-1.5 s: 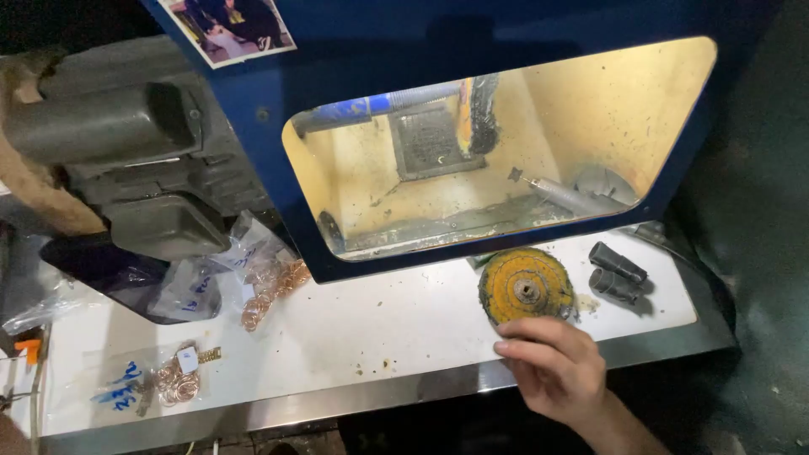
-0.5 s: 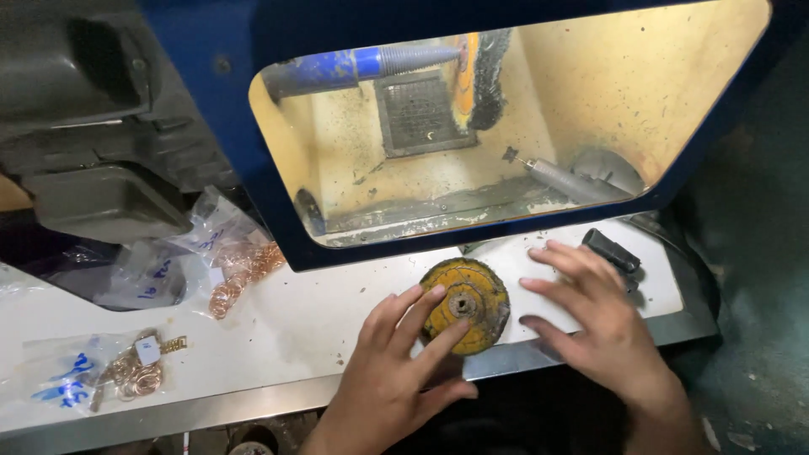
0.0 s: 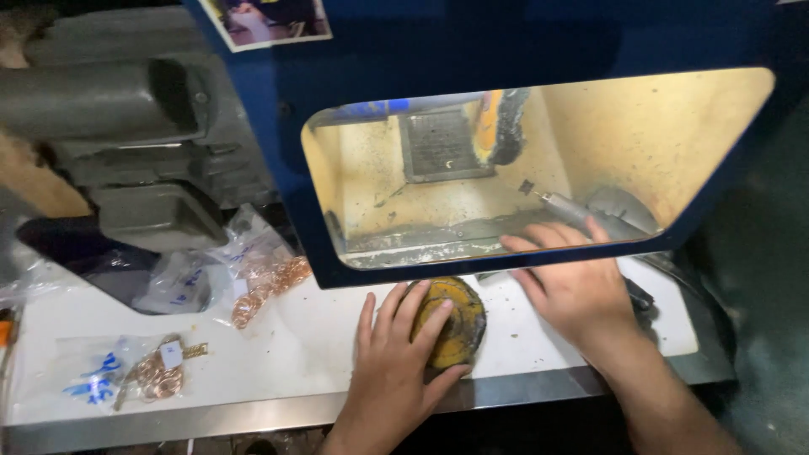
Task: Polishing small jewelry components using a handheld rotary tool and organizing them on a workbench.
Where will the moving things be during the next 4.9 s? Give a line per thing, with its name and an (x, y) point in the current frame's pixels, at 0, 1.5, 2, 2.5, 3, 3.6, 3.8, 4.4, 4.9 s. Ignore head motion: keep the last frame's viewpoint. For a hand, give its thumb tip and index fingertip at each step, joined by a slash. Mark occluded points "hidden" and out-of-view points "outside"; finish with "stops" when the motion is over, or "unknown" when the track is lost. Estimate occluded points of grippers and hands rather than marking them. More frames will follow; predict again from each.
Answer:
clear plastic bag marked 33: (265, 253) (402, 322) (526, 311) (518, 318) (522, 316) (521, 310) (518, 311) (535, 308) (552, 304)
bunch of copper rings: (282, 274) (430, 333) (553, 316) (543, 318) (548, 311) (536, 305) (538, 308) (554, 307) (509, 304)
left hand: (466, 366)/(449, 304) (392, 381)/(392, 335) (438, 367)/(437, 326) (468, 338)/(457, 321) (467, 355)/(483, 317) (464, 337)/(473, 316) (464, 337)/(472, 323) (457, 334)/(464, 319) (455, 332)/(463, 318)
right hand: (513, 274)/(507, 239) (457, 407)/(472, 293) (538, 343)/(546, 275) (536, 348)/(539, 289) (550, 330)/(550, 284) (561, 320)/(577, 275) (576, 317)/(585, 283) (609, 298)/(634, 279) (623, 307)/(652, 296)

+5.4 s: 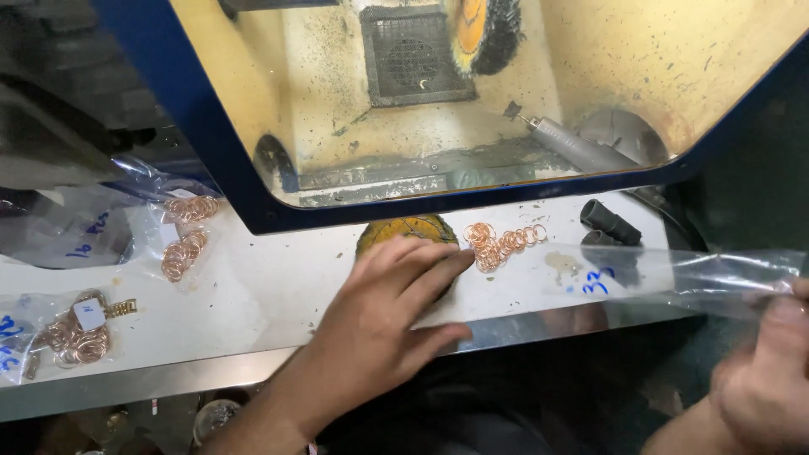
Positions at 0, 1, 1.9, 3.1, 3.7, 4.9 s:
clear plastic bag marked 33: (670, 278) (371, 310) (414, 339) (323, 285) (204, 161) (191, 150)
left hand: (475, 338)/(466, 257) (387, 342)/(356, 251) (392, 354)/(393, 271) (318, 304)/(320, 292) (224, 222)/(185, 180) outside
right hand: (774, 295)/(761, 298) (478, 263)/(479, 253) (470, 346)/(462, 319) (450, 343)/(455, 330) (448, 331)/(439, 320) (444, 331)/(438, 321)

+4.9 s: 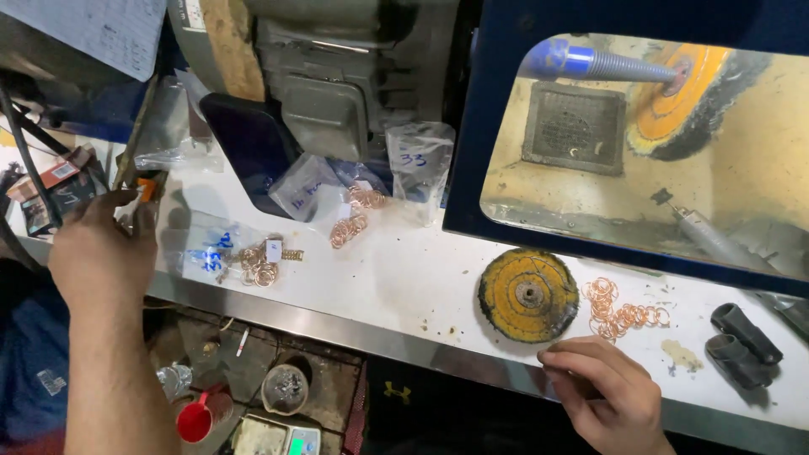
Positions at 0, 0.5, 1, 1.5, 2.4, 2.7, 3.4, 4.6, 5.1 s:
small orange polishing bit: (143, 190) (141, 223) (140, 251) (588, 394) (736, 358) (737, 355) (679, 338) (701, 360) (699, 355)
right hand: (549, 368)/(549, 357) (549, 389)/(545, 377) (559, 389)/(556, 375) (590, 394)/(586, 378) (729, 377)/(736, 376) (725, 374)/(736, 372) (647, 353)/(647, 346) (709, 372)/(718, 365) (732, 378)/(739, 375)

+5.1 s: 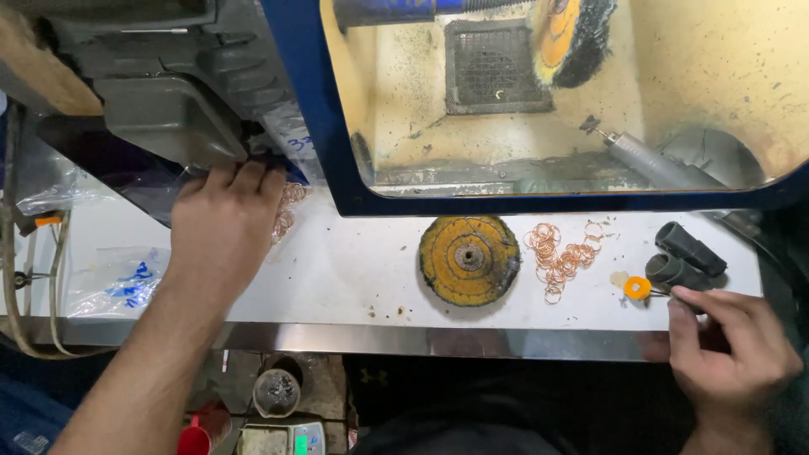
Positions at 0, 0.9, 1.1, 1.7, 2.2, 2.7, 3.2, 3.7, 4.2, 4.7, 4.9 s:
bag of rings marked 18: (281, 225) (407, 310) (430, 298) (447, 274) (449, 264) (456, 265) (450, 272) (442, 279) (439, 274) (440, 274) (445, 284)
left hand: (262, 188)/(272, 178) (378, 342)/(390, 323) (400, 306)/(414, 302) (435, 323)/(420, 256) (414, 290)/(389, 253) (424, 277)/(418, 252) (436, 288)/(436, 259) (433, 285)/(432, 252) (430, 284)/(434, 252) (439, 295)/(431, 238) (437, 292)/(440, 248)
right hand: (678, 294)/(684, 290) (461, 342)/(464, 275) (461, 286)/(466, 267) (495, 267)/(510, 224) (545, 264)/(541, 251) (519, 270)/(529, 242) (493, 274)/(457, 246) (486, 282)/(454, 280) (459, 281)/(454, 272) (463, 283)/(464, 271) (454, 295)/(460, 282)

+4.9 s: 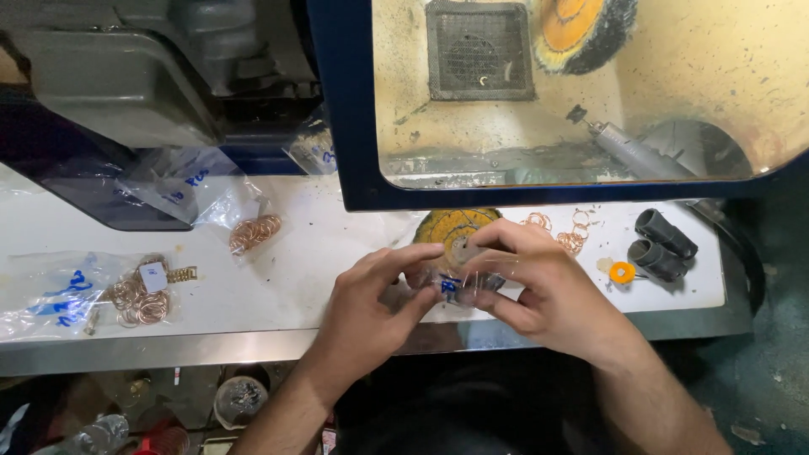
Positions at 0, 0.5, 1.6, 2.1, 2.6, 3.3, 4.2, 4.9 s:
bag of rings marked 18: (445, 284) (380, 277) (352, 285) stops
small orange polishing bit: (622, 273) (622, 273) (614, 272) (503, 290) (494, 288) (498, 282) (525, 262) (488, 341)
single metal ring: hidden (513, 264) (490, 293) (492, 290) (487, 290) (493, 285) (489, 269) (499, 260)
left hand: (439, 294)/(443, 248) (383, 283)/(385, 248) (504, 304)/(495, 279) (503, 306)/(496, 277) (499, 301)/(493, 277) (498, 293)/(493, 266) (501, 284)/(488, 244) (505, 362)/(499, 329)
right hand: (459, 296)/(463, 282) (526, 268)/(522, 270) (632, 273)/(631, 263) (525, 291)/(518, 283) (524, 283)/(505, 280) (520, 281)/(510, 279) (546, 271)/(564, 262) (673, 181)/(693, 163)

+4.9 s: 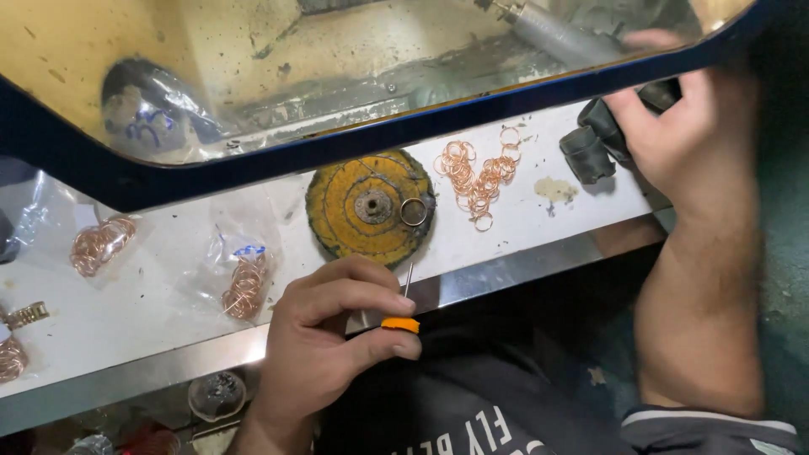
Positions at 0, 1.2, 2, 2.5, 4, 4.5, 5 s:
clear plastic bag marked 33: (154, 124) (154, 124) (154, 124) (154, 124) (154, 124) (146, 127) (393, 286)
small orange polishing bit: (401, 325) (376, 223) (375, 230) stops
grey handheld rotary tool: (566, 35) (581, 42) (407, 377) (406, 384) (235, 444) stops
left hand: (422, 347)/(409, 310) (374, 259)/(383, 230) (431, 376)/(429, 321) (375, 374)/(438, 333) (278, 445)/outside outside/(307, 423) (412, 332)/(381, 260)
right hand: (609, 73)/(629, 44) (636, 95)/(667, 91) (521, 315)/(526, 305) (676, 88)/(697, 52) (425, 240)/(403, 198) (324, 200)/(314, 183) (471, 366)/(429, 335)

